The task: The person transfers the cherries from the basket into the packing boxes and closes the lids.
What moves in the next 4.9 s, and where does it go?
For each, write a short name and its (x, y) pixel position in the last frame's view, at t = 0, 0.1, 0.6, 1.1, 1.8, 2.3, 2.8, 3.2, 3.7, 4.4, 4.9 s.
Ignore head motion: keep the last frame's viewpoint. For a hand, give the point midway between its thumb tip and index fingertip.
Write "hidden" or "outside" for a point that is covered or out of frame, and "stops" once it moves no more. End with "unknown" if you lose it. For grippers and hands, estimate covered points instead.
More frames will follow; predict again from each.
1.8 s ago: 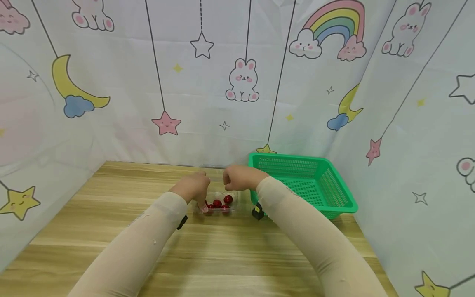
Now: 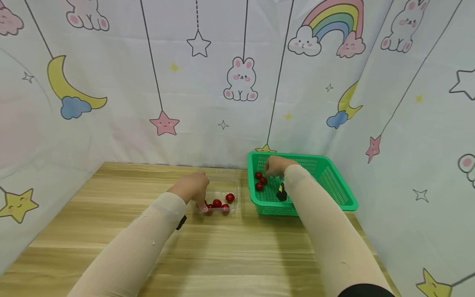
red cherry: (263, 181) (263, 181) (265, 181) (265, 182) (266, 174) (252, 164) (227, 193) (224, 201) stops
right hand: (260, 175) (260, 176) (260, 182) (259, 183) (263, 175) (250, 169) (223, 192) (220, 199) (220, 193) (241, 170) (253, 164)

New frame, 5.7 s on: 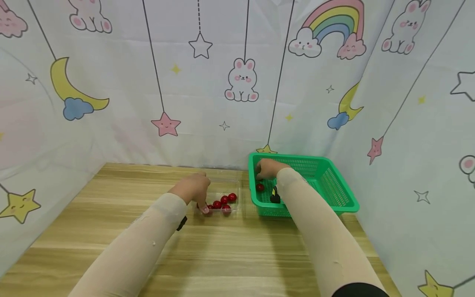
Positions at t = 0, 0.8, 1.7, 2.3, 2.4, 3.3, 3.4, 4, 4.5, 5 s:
red cherry: (259, 177) (262, 179) (247, 165) (227, 194) (228, 197) (229, 204) stops
right hand: (251, 176) (256, 181) (240, 167) (222, 192) (223, 195) (239, 172) (243, 171) (255, 177) (253, 185) (253, 187)

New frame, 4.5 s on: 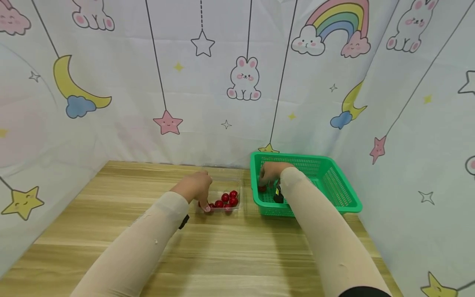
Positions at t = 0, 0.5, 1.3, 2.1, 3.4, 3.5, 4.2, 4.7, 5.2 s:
clear plastic clamshell box: (222, 196) (222, 196) (222, 196) (213, 199) (211, 196) stops
red cherry: (262, 189) (263, 187) (239, 175) (217, 196) (209, 198) stops
left hand: (207, 196) (207, 196) (207, 195) (208, 195) (191, 177) (189, 178) (190, 179) (189, 178) (185, 166)
right hand: (255, 184) (255, 186) (234, 176) (214, 196) (232, 175) (233, 176) stops

